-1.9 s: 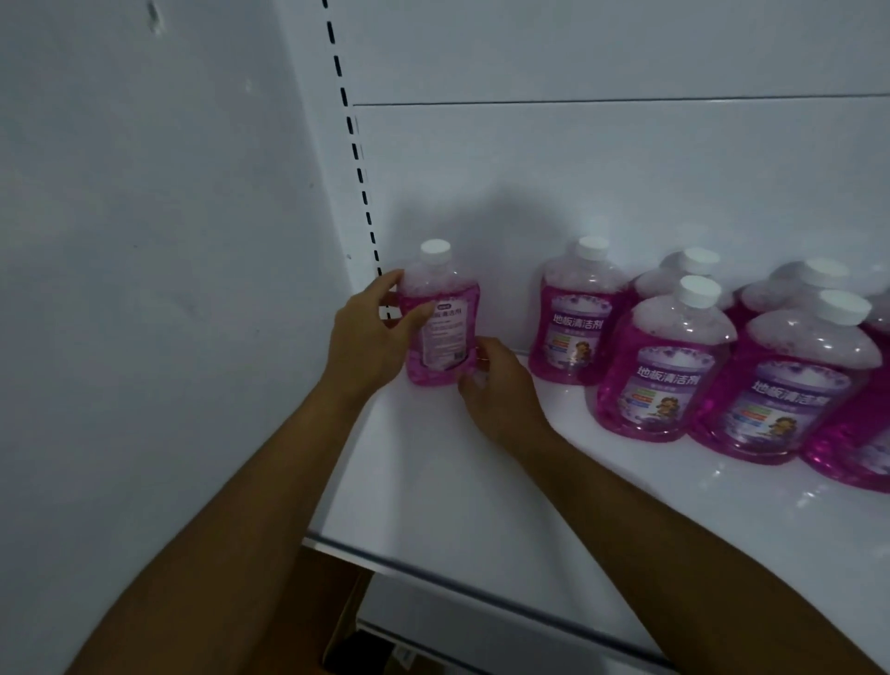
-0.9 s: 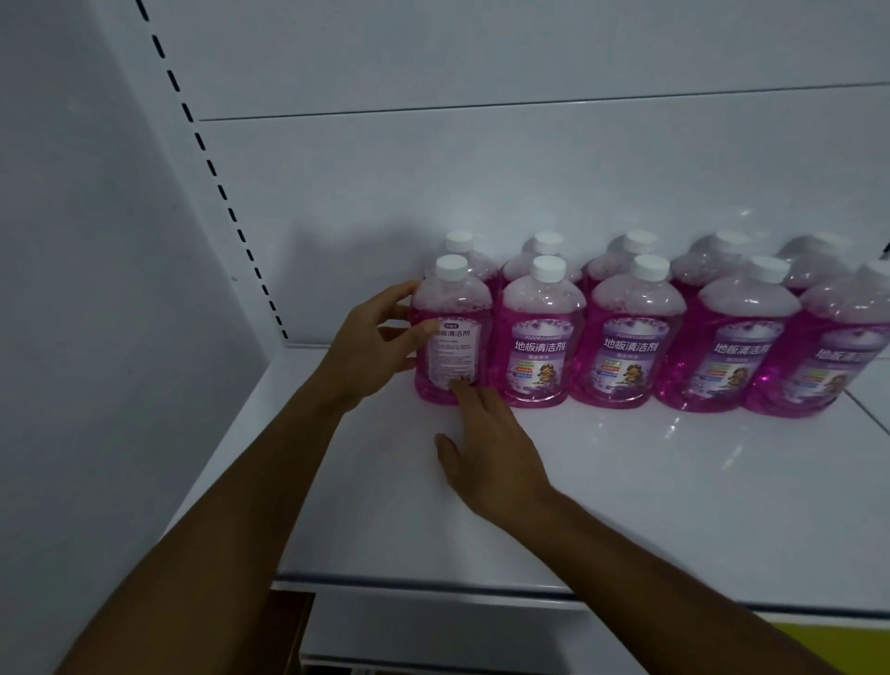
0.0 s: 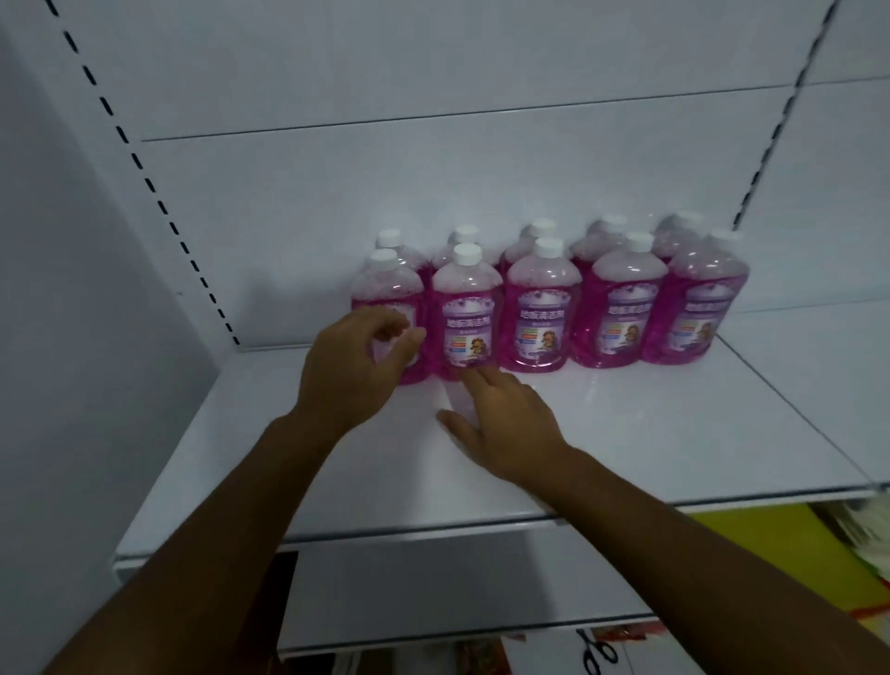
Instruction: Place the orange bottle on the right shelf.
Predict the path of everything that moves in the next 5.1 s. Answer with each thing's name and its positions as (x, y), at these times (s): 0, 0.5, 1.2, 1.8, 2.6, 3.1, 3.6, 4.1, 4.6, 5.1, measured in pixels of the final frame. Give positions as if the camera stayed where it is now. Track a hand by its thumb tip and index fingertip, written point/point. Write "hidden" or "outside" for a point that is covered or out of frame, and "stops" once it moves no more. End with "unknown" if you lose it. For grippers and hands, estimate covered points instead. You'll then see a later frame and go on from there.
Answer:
orange bottle with black cap: hidden outside outside outside outside outside (870, 261) (863, 227) stops
left hand: (420, 330)/(408, 328) outside/(858, 333) outside outside outside outside/(884, 278) outside/(871, 287) outside outside outside
right hand: (439, 409)/(454, 371) outside outside outside outside outside outside outside outside outside

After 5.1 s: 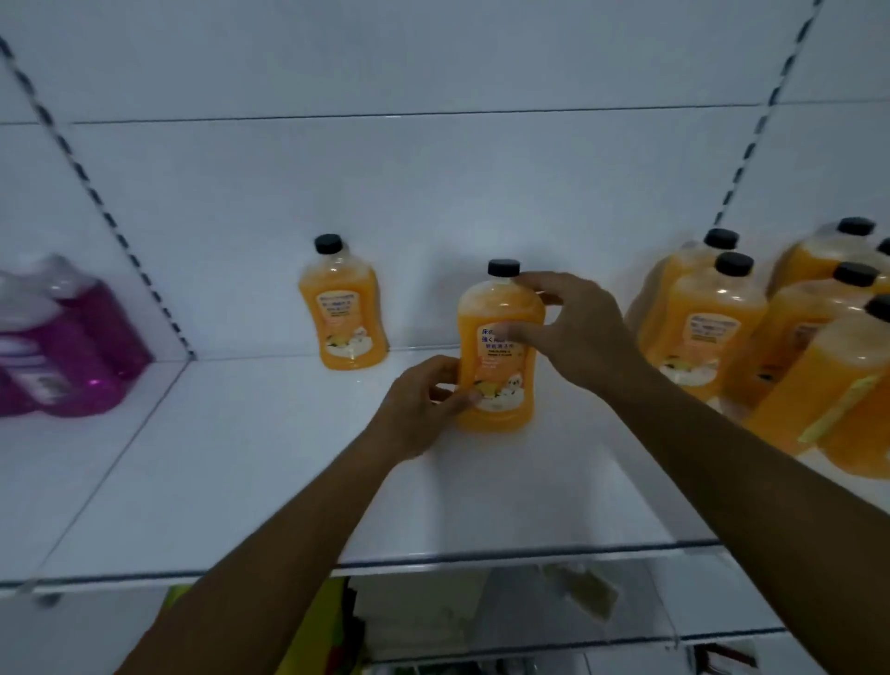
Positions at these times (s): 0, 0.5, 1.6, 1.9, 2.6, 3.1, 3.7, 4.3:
orange bottle with black cap: (498, 351) (332, 337) stops
orange bottle with black cap: (702, 330) (702, 330) (702, 330) (700, 319) (461, 309) (396, 300) (395, 298) (400, 290)
left hand: (479, 387)/(475, 370) (319, 373)/(318, 354) (641, 365)/(615, 320) (653, 377)/(642, 352) (468, 362)/(467, 329) (432, 370)/(403, 318) (443, 367)/(408, 324) (701, 421)/(679, 377)
right hand: (494, 327)/(512, 274) (336, 320)/(327, 271) (690, 319)/(752, 259) (687, 330)/(726, 276) (470, 303)/(480, 261) (406, 297)/(415, 257) (412, 296)/(426, 245) (731, 319)/(754, 275)

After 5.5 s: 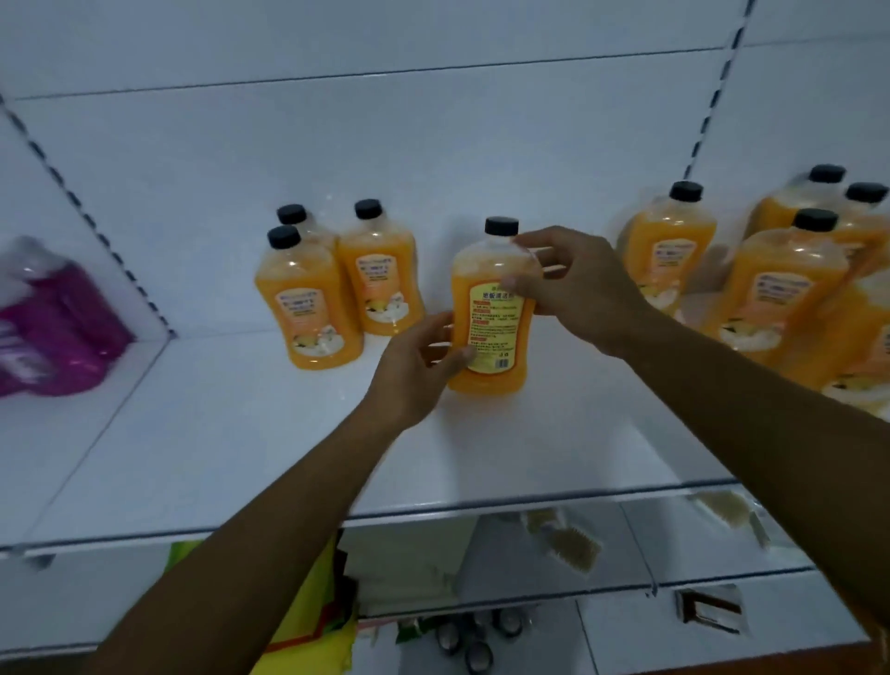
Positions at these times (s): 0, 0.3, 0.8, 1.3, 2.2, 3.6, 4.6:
orange bottle with black cap: (492, 312) (424, 320) (402, 335) (388, 299) (376, 297) stops
orange bottle with black cap: (851, 351) (851, 351) (851, 351) (851, 351) (851, 351) (648, 303) (461, 258)
left hand: (474, 343)/(472, 314) (425, 354)/(398, 322) (376, 359)/(405, 342) (378, 332)/(366, 314) (582, 360)/(570, 326) (603, 349)/(599, 312) (481, 314)/(457, 275)
right hand: (502, 277)/(511, 239) (397, 281)/(422, 248) (398, 284)/(379, 256) (384, 289)/(392, 236) (590, 290)/(611, 258) (641, 274)/(670, 232) (460, 249)/(480, 211)

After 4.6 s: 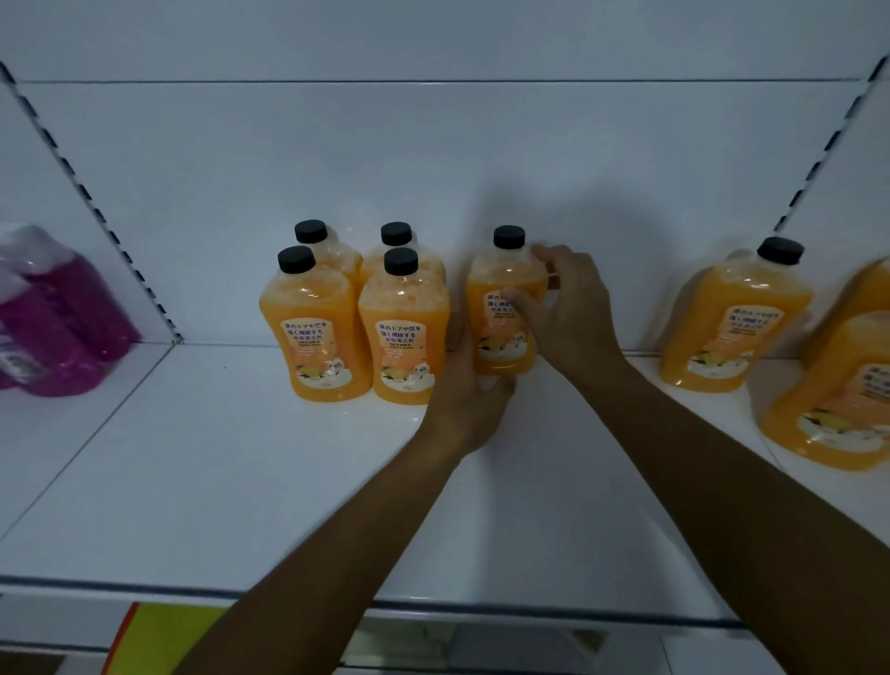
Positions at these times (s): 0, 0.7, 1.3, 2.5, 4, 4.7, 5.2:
orange bottle with black cap: (505, 306) (488, 300) (481, 258) stops
orange bottle with black cap: (837, 397) (837, 397) (837, 397) (681, 333) (488, 327) (482, 332) (482, 332)
orange bottle with black cap: (733, 320) (733, 320) (733, 320) (733, 320) (733, 320) (733, 320) (692, 320)
left hand: (519, 368)/(497, 315) (528, 374)/(511, 334) (732, 407)/(722, 370) (644, 403)/(634, 360) (507, 398)/(512, 406) (700, 386)/(670, 332) (675, 387)/(680, 335)
right hand: (504, 288)/(533, 246) (512, 297)/(547, 241) outside (712, 298)/(725, 246) (491, 350)/(498, 308) (765, 322)/(827, 269) (708, 303)/(720, 260)

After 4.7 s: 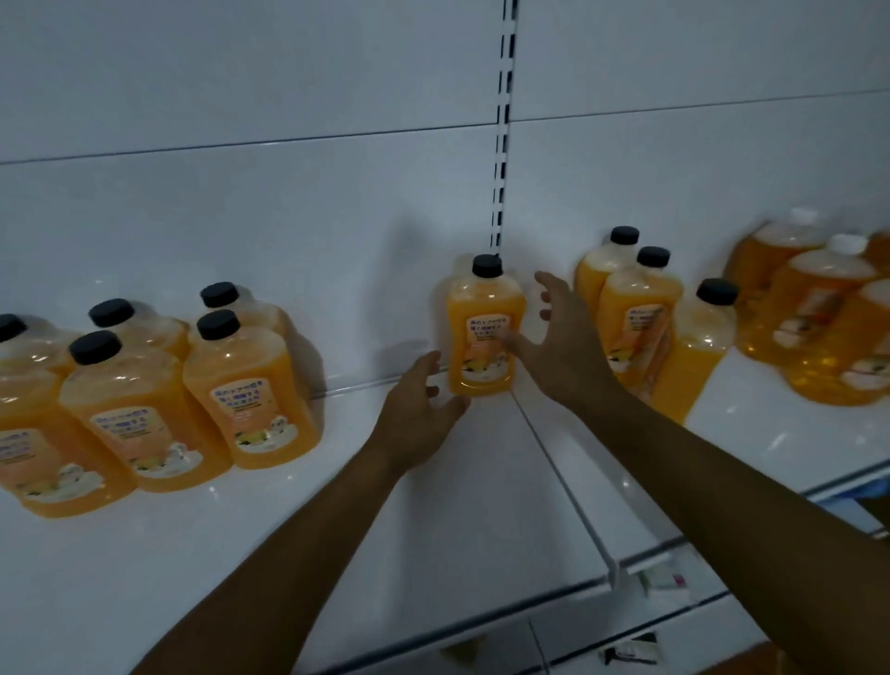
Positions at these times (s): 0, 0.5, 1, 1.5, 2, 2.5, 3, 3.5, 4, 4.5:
orange bottle with black cap: (484, 330) (439, 337) (339, 342) (332, 318) stops
orange bottle with black cap: (691, 351) (691, 351) (691, 351) (691, 351) (691, 351) (686, 358) (563, 376) (384, 404) (371, 395) (353, 372)
left hand: (469, 392)/(444, 348) (446, 400)/(439, 352) (389, 406)/(350, 350) (419, 418)/(399, 382) (607, 435)/(577, 381) (688, 401)/(658, 362) (552, 420)/(539, 374) (392, 450)/(360, 400) (369, 451)/(343, 432) (362, 445)/(368, 424)
right hand: (497, 327)/(535, 273) (449, 320)/(453, 279) (350, 322)/(358, 294) (392, 330)/(409, 298) (627, 331)/(633, 295) (699, 363)/(746, 285) (573, 350)/(581, 289) (364, 400)/(361, 328) (364, 384)/(361, 321) (364, 356)/(348, 299)

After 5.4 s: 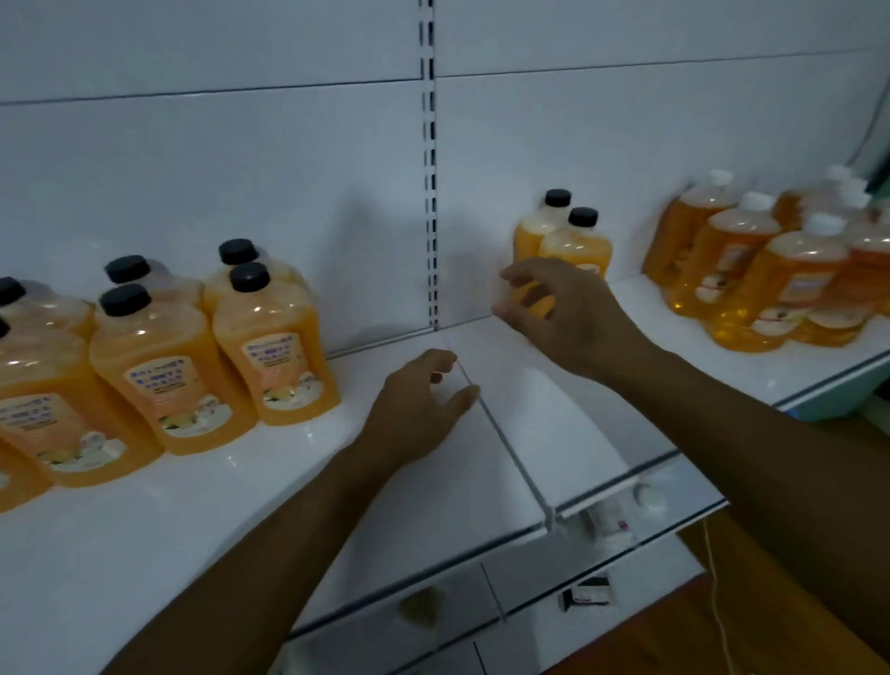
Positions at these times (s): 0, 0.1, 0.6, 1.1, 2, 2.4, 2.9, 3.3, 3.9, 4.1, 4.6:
orange bottle with black cap: (574, 257) (574, 257) (589, 276) (494, 284) (366, 288) stops
orange bottle with black cap: (540, 234) (540, 234) (540, 234) (540, 234) (540, 234) (540, 234) (540, 234) (561, 255) (463, 305) (418, 318) (377, 319)
left hand: (477, 385)/(456, 354) (512, 374)/(486, 341) (585, 332)/(571, 296) (496, 340)/(488, 296) (437, 350)/(380, 299) (443, 356)/(406, 322) (544, 325)/(513, 287) (541, 316)/(534, 289) (458, 344)/(441, 325) (421, 364)/(404, 339) (389, 376)/(368, 362)
right hand: (494, 301)/(501, 273) (560, 285)/(577, 274) (596, 270)/(610, 223) (498, 270)/(509, 228) (369, 274)/(380, 242) (389, 282)/(406, 249) (581, 246)/(605, 218) (563, 241)/(568, 202) (465, 279)/(464, 237) (416, 295)/(414, 249) (380, 316)/(382, 256)

